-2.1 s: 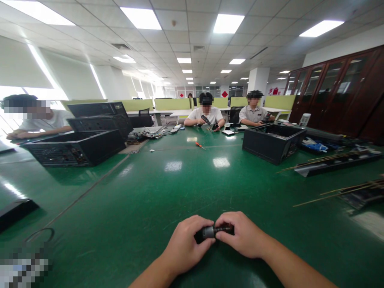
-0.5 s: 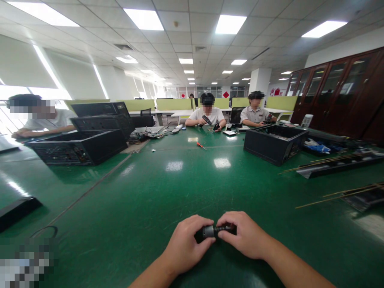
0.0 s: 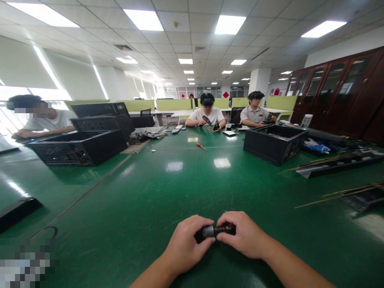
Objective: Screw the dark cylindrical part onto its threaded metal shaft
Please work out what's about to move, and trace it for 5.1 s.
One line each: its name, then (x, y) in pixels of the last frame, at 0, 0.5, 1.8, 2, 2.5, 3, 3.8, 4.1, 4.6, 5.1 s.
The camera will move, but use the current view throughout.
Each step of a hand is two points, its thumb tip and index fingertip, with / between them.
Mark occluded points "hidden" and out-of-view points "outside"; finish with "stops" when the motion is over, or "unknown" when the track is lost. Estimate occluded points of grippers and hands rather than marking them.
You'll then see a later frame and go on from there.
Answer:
right hand: (221, 238)/(218, 233) (221, 235)/(219, 233) (221, 233)/(220, 232) (222, 233)/(221, 232) (222, 232)/(222, 232) (222, 232)/(222, 231) (223, 230)/(222, 230) stops

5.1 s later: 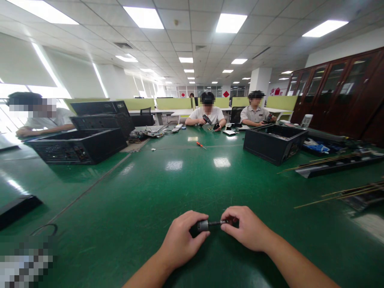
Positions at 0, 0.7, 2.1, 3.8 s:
left hand: (205, 233)/(209, 221) (204, 232)/(208, 220) (204, 232)/(207, 219) (132, 259)/(131, 238)
right hand: (223, 227)/(222, 226) (224, 225)/(223, 225) (226, 224)/(225, 225) (213, 246)/(208, 248)

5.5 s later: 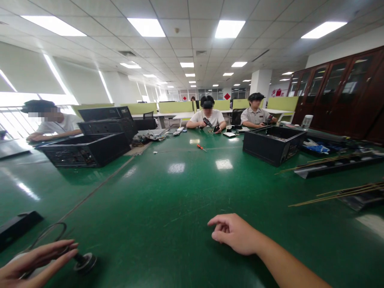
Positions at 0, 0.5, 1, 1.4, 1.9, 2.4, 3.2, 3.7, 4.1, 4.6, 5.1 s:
right hand: (213, 237)/(206, 228) (213, 238)/(207, 229) (214, 239)/(206, 226) (231, 233)/(221, 216) (221, 246)/(214, 229) (218, 240)/(212, 230) (214, 235)/(214, 234) stops

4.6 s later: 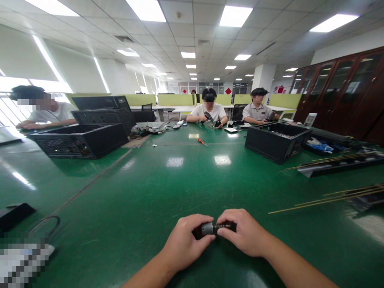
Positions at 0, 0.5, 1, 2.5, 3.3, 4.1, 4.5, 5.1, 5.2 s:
dark cylindrical part with threaded metal shaft: (212, 229) (211, 229) (211, 228) (209, 226) (208, 224) (207, 222) stops
left hand: (212, 238)/(215, 225) (211, 237)/(215, 224) (209, 236)/(215, 223) (207, 234)/(212, 221) (206, 232)/(210, 220) (205, 230)/(208, 218) stops
right hand: (219, 232)/(217, 231) (219, 232)/(217, 232) (220, 231)/(219, 231) (220, 229)/(219, 229) (222, 227)/(220, 227) (223, 225)/(221, 225) stops

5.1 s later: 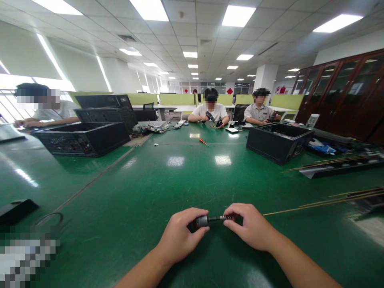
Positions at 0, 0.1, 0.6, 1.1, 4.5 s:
right hand: (227, 223)/(225, 222) (227, 223)/(225, 222) (227, 222)/(225, 222) (228, 220)/(226, 220) (220, 239)/(212, 220)

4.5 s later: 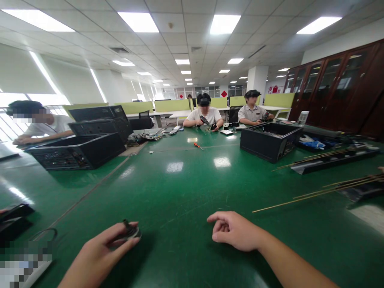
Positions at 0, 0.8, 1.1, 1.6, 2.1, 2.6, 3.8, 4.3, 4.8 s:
right hand: (213, 241)/(206, 224) (224, 242)/(213, 223) (218, 238)/(211, 220) (217, 235)/(211, 226) (214, 233)/(213, 230) (214, 231)/(213, 230) (215, 229)/(213, 230) stops

